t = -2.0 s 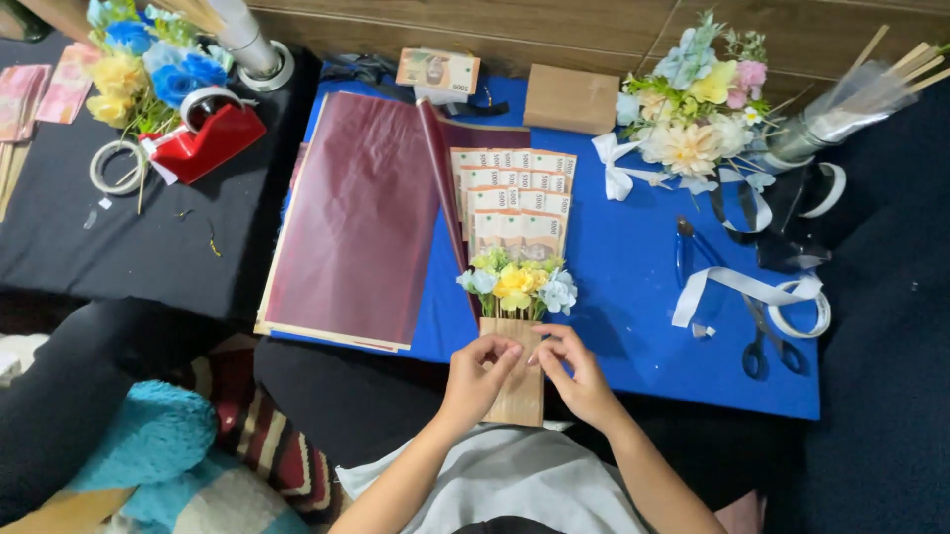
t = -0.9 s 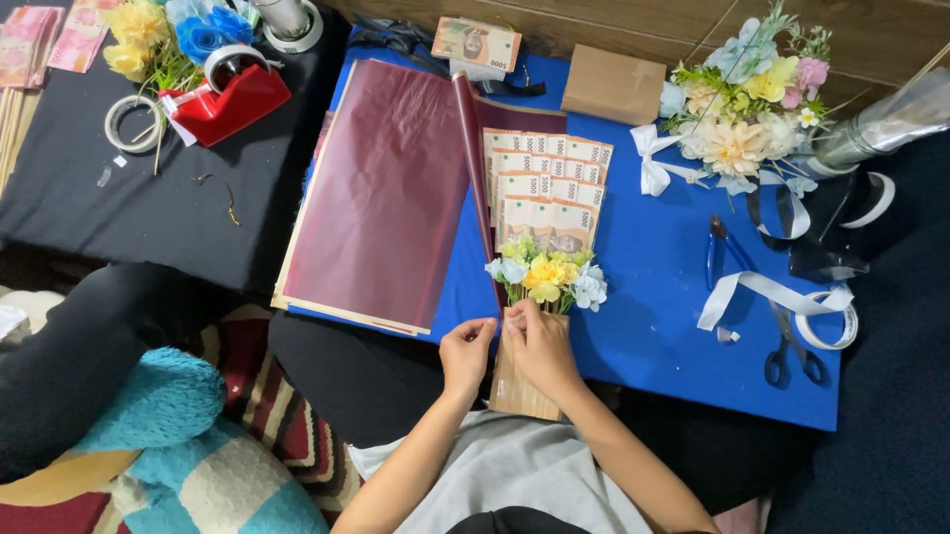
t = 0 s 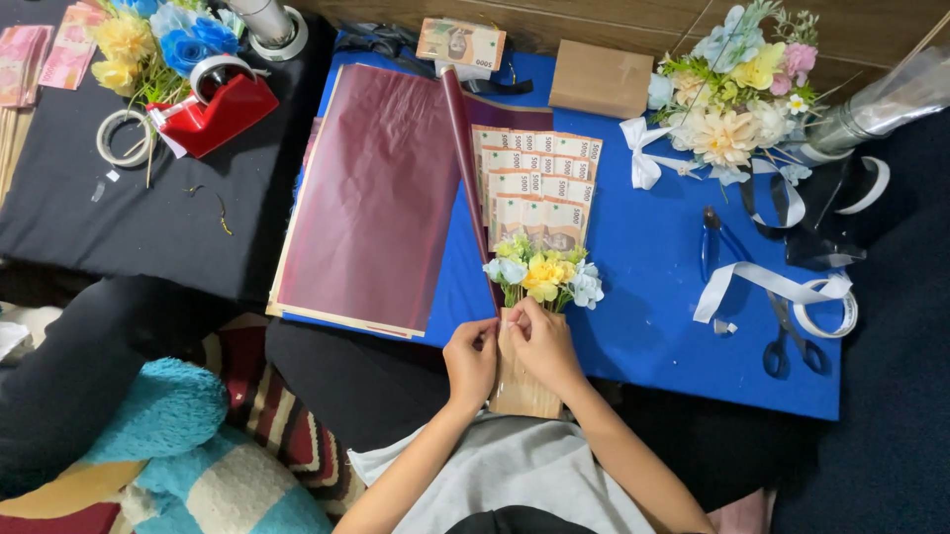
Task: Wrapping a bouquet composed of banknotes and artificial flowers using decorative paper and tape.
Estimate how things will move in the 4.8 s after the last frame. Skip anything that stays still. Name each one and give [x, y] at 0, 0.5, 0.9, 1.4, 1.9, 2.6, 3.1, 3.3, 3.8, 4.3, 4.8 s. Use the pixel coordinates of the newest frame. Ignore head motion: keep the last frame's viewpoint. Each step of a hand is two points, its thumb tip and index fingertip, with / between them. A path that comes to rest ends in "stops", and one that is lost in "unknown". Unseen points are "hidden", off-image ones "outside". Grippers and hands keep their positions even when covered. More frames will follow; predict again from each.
banknote and flower bouquet with cardboard base: [537, 258] [535, 260] [533, 259] [534, 260] [534, 264] [528, 265] [531, 259] [529, 263] [519, 268] [526, 268] [527, 269]
left hand: [490, 329]/[496, 320] [519, 356]/[498, 325] [517, 352]/[498, 329] [521, 350]/[497, 328] [525, 347]/[490, 312] [529, 342]/[501, 312] [530, 350]/[504, 295] [527, 346]/[501, 312] [520, 352]/[501, 341] stops
right hand: [513, 327]/[514, 321] [505, 328]/[512, 321] [507, 327]/[511, 319] [517, 330]/[527, 323] [531, 346]/[558, 324] [530, 354]/[541, 327] [536, 359]/[551, 318] [531, 357]/[532, 330] [525, 355]/[523, 341] [710, 294]/[708, 286] [857, 232]/[837, 233]

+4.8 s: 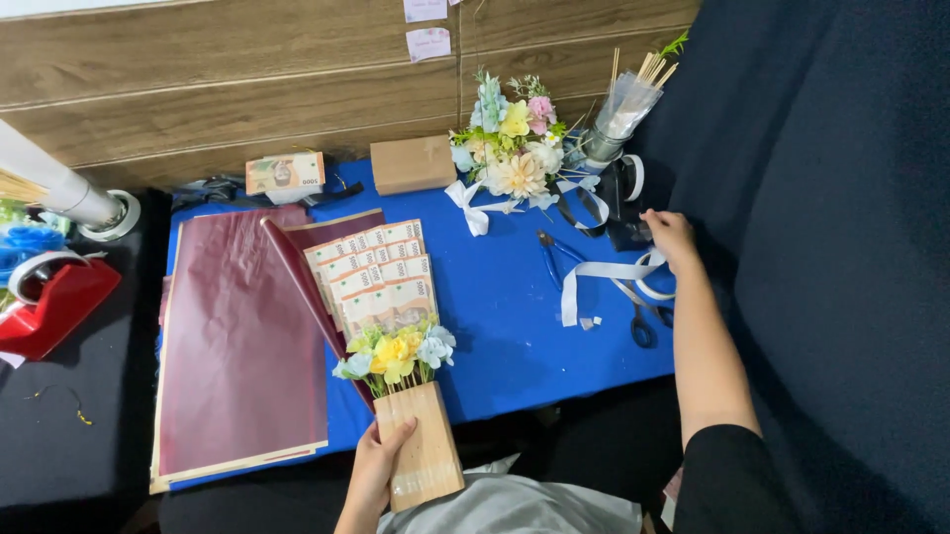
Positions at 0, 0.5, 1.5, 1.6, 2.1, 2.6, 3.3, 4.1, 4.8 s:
banknote and flower bouquet with cardboard base: [390, 338] [392, 338] [393, 339] [389, 340] [407, 326] [412, 368] [459, 365] stops
left hand: [413, 414]/[403, 413] [414, 414]/[405, 412] [414, 415]/[404, 410] [410, 418]/[396, 414] [264, 410]/[275, 388] [323, 401]/[331, 396] [379, 392]/[390, 378] [375, 389]/[388, 374] [363, 387]/[382, 371]
right hand: [650, 210]/[641, 216] [653, 225]/[653, 218] [651, 247]/[651, 224] [650, 248]/[664, 226] [650, 247]/[658, 230] [605, 253]/[615, 232] [394, 342]/[393, 330] [396, 340]/[392, 317] [446, 304]/[436, 288]

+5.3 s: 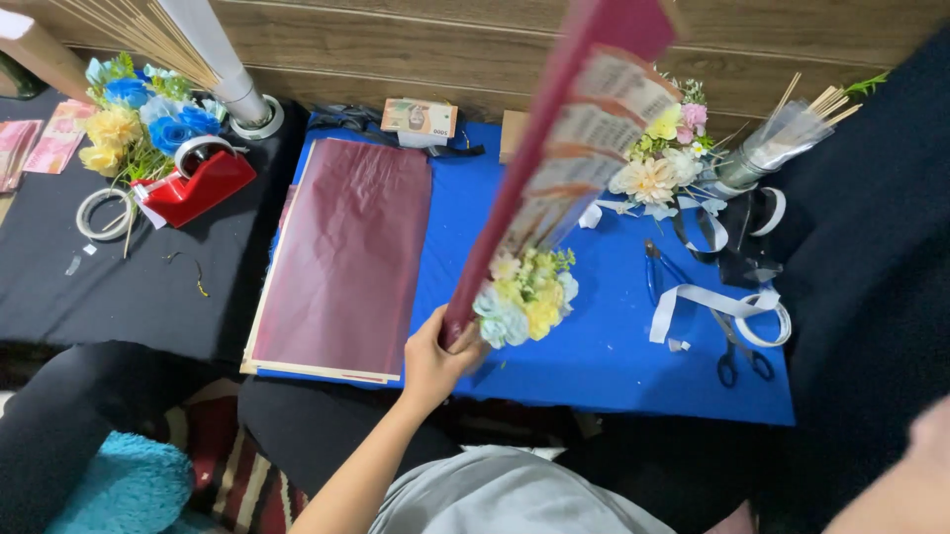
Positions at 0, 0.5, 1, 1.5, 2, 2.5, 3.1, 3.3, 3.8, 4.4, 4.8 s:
banknote and flower bouquet with cardboard base: [531, 245] [508, 281] [498, 293] stops
maroon wrapping sheet with gold edge: [346, 257] [346, 257] [346, 257] [346, 257] [346, 258] [323, 257] [482, 239] [651, 290] [675, 353] [656, 335] [647, 334]
left hand: [483, 338]/[466, 311] [505, 364]/[495, 352] [482, 385]/[464, 389] [336, 331]/[273, 317] [285, 318]/[246, 320] [237, 292]/[242, 290] [428, 326]/[418, 335] [540, 381]/[528, 389] [681, 275]/[702, 266] [627, 422]/[638, 373] [595, 421]/[602, 377]

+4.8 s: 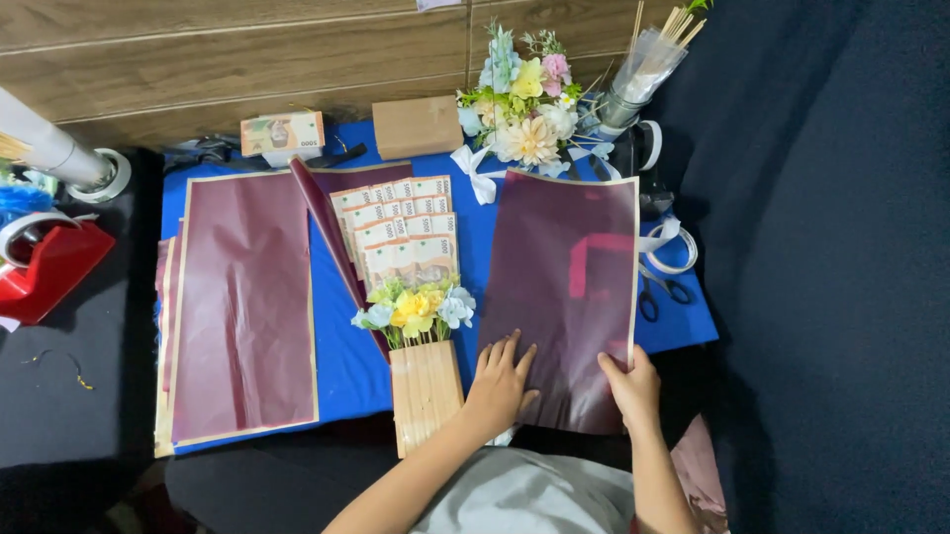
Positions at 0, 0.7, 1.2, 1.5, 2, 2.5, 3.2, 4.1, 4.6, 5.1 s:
banknote and flower bouquet with cardboard base: [413, 294] [413, 294] [413, 294] [413, 294] [414, 299] [424, 296] [289, 308] [361, 310] [427, 285] [404, 320]
maroon wrapping sheet with gold edge: [561, 297] [535, 285] [536, 287] [537, 290] [532, 296] [534, 300] [471, 274] [459, 275] [463, 271] [466, 266]
left hand: [537, 394]/[533, 349] [496, 372]/[493, 336] [506, 381]/[498, 343] [455, 369]/[451, 371] [437, 373]/[387, 361] [439, 368]/[407, 358] [322, 401]/[285, 384] [375, 408]/[363, 376] [414, 406]/[407, 355] [407, 398]/[401, 386]
right hand: [599, 354]/[616, 349] [521, 333]/[528, 313] [531, 354]/[554, 331] [532, 354]/[549, 334] [528, 360]/[552, 335] [530, 361]/[558, 335] [487, 351]/[518, 310] [444, 345]/[469, 315] [457, 349]/[472, 313] [449, 347]/[465, 314]

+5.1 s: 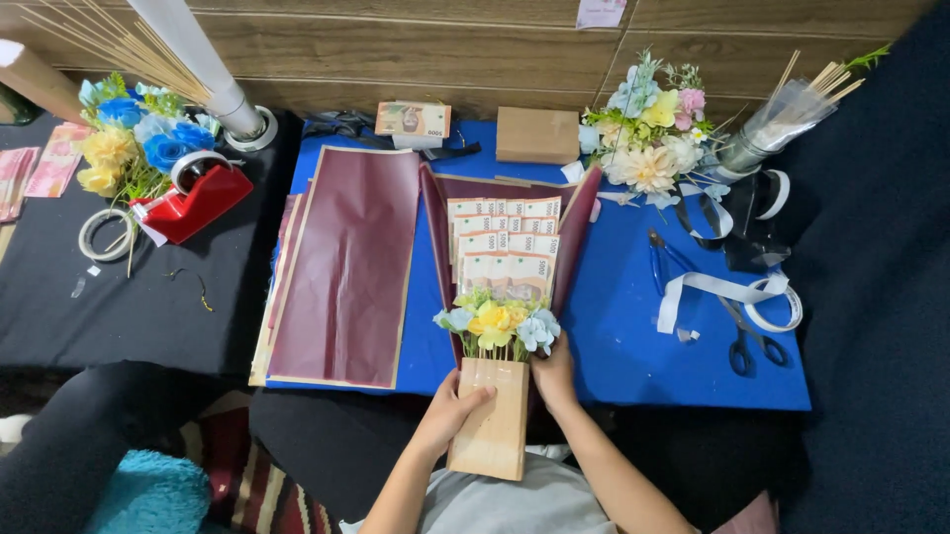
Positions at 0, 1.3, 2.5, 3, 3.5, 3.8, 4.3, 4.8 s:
left hand: [493, 385]/[482, 373] [495, 377]/[463, 362] [498, 377]/[464, 361] [499, 375]/[466, 362] [504, 376]/[504, 372] [517, 379]/[523, 364] stops
right hand: [526, 348]/[546, 321] [535, 348]/[558, 324] [540, 360]/[559, 335] [539, 359]/[559, 338] [536, 370]/[558, 348] [535, 372]/[554, 352] stops

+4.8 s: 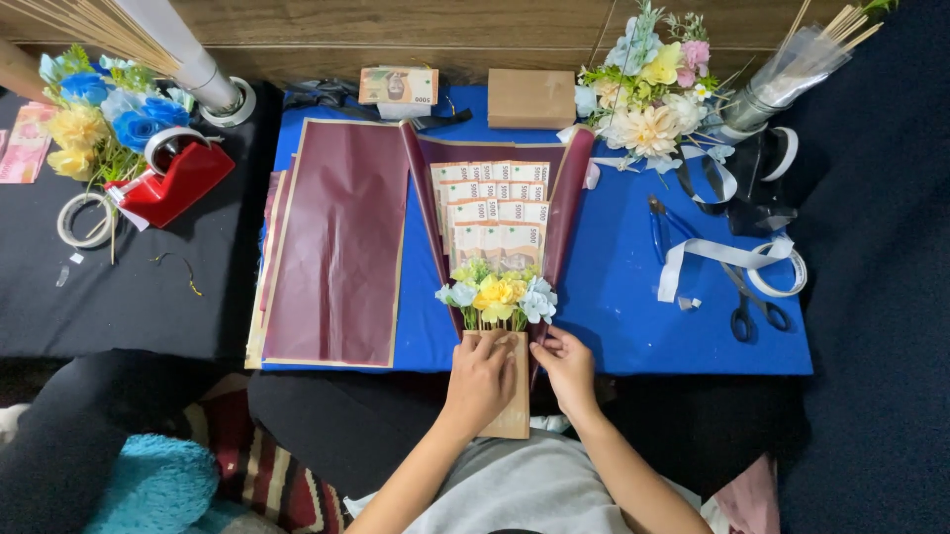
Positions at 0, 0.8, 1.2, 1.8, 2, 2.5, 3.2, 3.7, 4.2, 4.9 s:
left hand: [509, 356]/[516, 346] [535, 367]/[519, 342] [534, 366]/[519, 338] [533, 365]/[520, 336] [533, 365]/[520, 338] [529, 366]/[519, 343] [522, 358]/[517, 344] stops
right hand: [531, 344]/[547, 325] [527, 339]/[536, 324] [527, 339]/[537, 324] [527, 339]/[538, 324] [526, 339]/[538, 324] [526, 338]/[536, 323] [529, 335]/[533, 325] [567, 271]/[541, 271] [547, 228]/[542, 219] [583, 152]/[584, 140]

